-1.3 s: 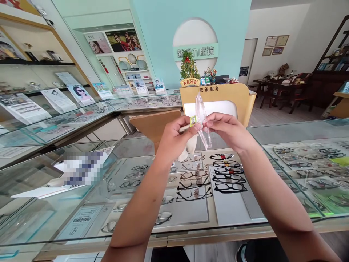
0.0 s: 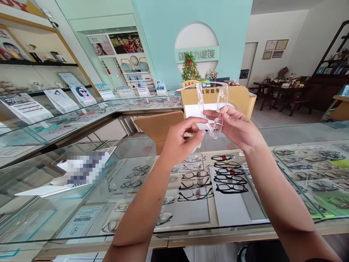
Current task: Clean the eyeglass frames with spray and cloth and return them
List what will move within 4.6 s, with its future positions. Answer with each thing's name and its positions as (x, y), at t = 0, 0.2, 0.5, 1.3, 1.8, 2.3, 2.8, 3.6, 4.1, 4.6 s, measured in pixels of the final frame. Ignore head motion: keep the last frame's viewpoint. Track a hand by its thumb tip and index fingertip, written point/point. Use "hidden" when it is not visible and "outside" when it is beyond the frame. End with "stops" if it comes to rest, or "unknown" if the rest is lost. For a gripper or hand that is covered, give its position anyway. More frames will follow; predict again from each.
clear-framed eyeglasses: (214, 109) (215, 109) (224, 106) (233, 102) (232, 105) (232, 106) (212, 119) (209, 122) (212, 117) (218, 114)
beige cleaning cloth: (188, 135) (195, 138) (193, 134) (155, 176) hidden hidden hidden (153, 167) stops
small white spray bottle: (173, 162) (173, 162) (173, 162) (173, 162) (171, 154) (199, 122) (191, 131) (187, 128) (198, 132) (172, 135)
left hand: (204, 132)/(207, 126) (206, 136)/(211, 128) (206, 132)/(208, 132) (168, 161)/(162, 164) (178, 149)/(174, 153) (201, 121)/(191, 110) (178, 104)/(195, 132) (189, 115)/(195, 131) (208, 128)/(199, 139) (176, 134)/(175, 133)
right hand: (221, 114)/(222, 119) (221, 115)/(222, 119) (224, 111)/(226, 114) (235, 106)/(235, 113) (236, 107)/(234, 112) (234, 107)/(234, 113) (212, 122)/(215, 124) (208, 124)/(211, 126) (213, 118)/(215, 121) (219, 110)/(220, 114)

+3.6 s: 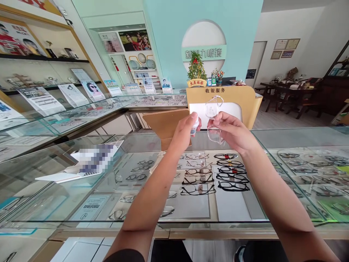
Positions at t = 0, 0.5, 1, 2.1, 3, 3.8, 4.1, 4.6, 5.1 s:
clear-framed eyeglasses: (214, 119) (218, 115) (224, 113) (218, 118) (219, 116) (219, 117) (214, 121) (216, 114) (220, 111)
beige cleaning cloth: (159, 160) (159, 160) (159, 160) (159, 160) (161, 172) (215, 141) (208, 141) (208, 139) (219, 137)
small white spray bottle: (194, 124) (206, 129) (180, 132) (180, 146) stops
left hand: (195, 112)/(200, 128) (213, 126)/(203, 136) (181, 131)/(180, 130) (174, 149)/(172, 145) (166, 153)/(161, 154) (195, 121)/(190, 125) (196, 122)/(192, 126) (201, 120)/(198, 125) (220, 126)/(210, 124)
right hand: (213, 122)/(217, 124) (219, 116)/(221, 120) (225, 108)/(225, 113) (218, 115)/(221, 118) (221, 115)/(223, 117) (220, 114)/(220, 118) (214, 116)/(214, 121) (213, 116)/(217, 121) (218, 113)/(220, 119)

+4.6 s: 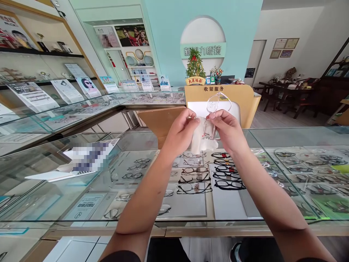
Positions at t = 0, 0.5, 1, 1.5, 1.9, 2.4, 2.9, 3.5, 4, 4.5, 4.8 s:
beige cleaning cloth: (202, 138) (211, 137) (212, 138) (213, 131) (208, 136) (207, 132) (208, 133) (212, 132) stops
left hand: (198, 118)/(194, 124) (217, 124)/(206, 122) (219, 128)/(217, 127) (223, 130)/(219, 125) (211, 118)/(211, 121) (215, 121)/(213, 118) (206, 117)/(215, 120) (215, 121)/(217, 116) (219, 122)/(216, 120) (211, 118)/(213, 130) (220, 125)/(217, 122)
right hand: (210, 114)/(214, 119) (215, 111)/(217, 117) (217, 111)/(218, 118) (218, 111)/(218, 118) (214, 114)/(214, 121) (214, 113)/(215, 120) (217, 111)/(219, 118) stops

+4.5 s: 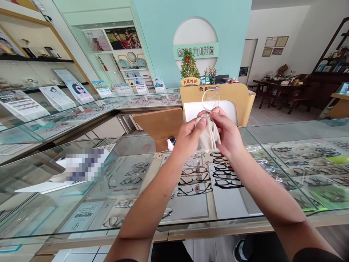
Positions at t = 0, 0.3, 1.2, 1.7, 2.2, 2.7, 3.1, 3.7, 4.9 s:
clear-framed eyeglasses: (210, 110) (211, 109) (206, 118) (199, 127) stops
beige cleaning cloth: (208, 133) (207, 131) (191, 127) (193, 124) (196, 127) (194, 129) (195, 130) (197, 129) (194, 129)
left hand: (207, 118)/(210, 130) (216, 124)/(214, 121) (183, 107)/(190, 114) (187, 109)/(192, 117) (204, 126)/(199, 118) (191, 113)/(194, 121) (205, 126)/(198, 117) (199, 123)/(199, 119) (199, 127)/(196, 119)
right hand: (211, 111)/(214, 120) (212, 109)/(213, 119) (210, 114)/(212, 119) (199, 126)/(200, 129) (202, 127)/(203, 132) stops

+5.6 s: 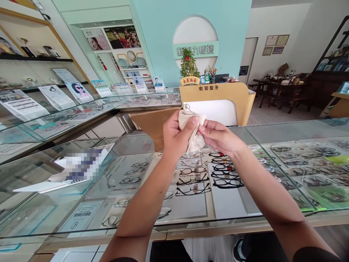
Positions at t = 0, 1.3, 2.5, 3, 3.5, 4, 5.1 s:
clear-framed eyeglasses: (196, 127) (213, 128) (191, 103) (194, 101) stops
beige cleaning cloth: (192, 131) (185, 131) (159, 128) (162, 129) (161, 131) (162, 130) (170, 128)
left hand: (198, 118)/(194, 120) (207, 131)/(197, 108) (187, 116)/(154, 98) (187, 117)/(160, 96) (188, 116)/(159, 94) (188, 115)/(160, 92) (192, 118)/(164, 98)
right hand: (199, 126)/(198, 131) (213, 131)/(216, 136) (214, 119)/(223, 86) (219, 115)/(225, 84) (216, 116)/(219, 89) (215, 115)/(219, 91) (214, 117)/(222, 89)

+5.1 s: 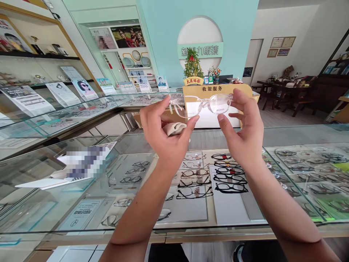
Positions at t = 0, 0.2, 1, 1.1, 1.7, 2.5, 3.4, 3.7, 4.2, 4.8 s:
clear-framed eyeglasses: (202, 104) (201, 105) (198, 100) (199, 102) (204, 106) (207, 108) (213, 103) (213, 107) (255, 81) (255, 150)
beige cleaning cloth: (174, 129) (174, 129) (169, 124) (170, 126) (177, 131) (178, 130) (188, 143) (196, 155) (195, 150) (177, 140)
left hand: (198, 120)/(169, 98) (198, 119)/(170, 98) (186, 112)/(161, 90) (188, 115)/(162, 91) (197, 120)/(168, 98) (196, 118)/(169, 95) (192, 109)/(184, 108) (201, 108)/(206, 119) (201, 105)/(210, 122) (170, 95)/(188, 111)
right hand: (221, 119)/(231, 90) (221, 119)/(226, 94) (236, 116)/(241, 90) (238, 111)/(238, 93) (238, 102)/(231, 103) (243, 104)/(232, 99) (235, 109)/(224, 104) (216, 123)/(214, 118) (254, 105)/(243, 107) (257, 151)/(254, 151)

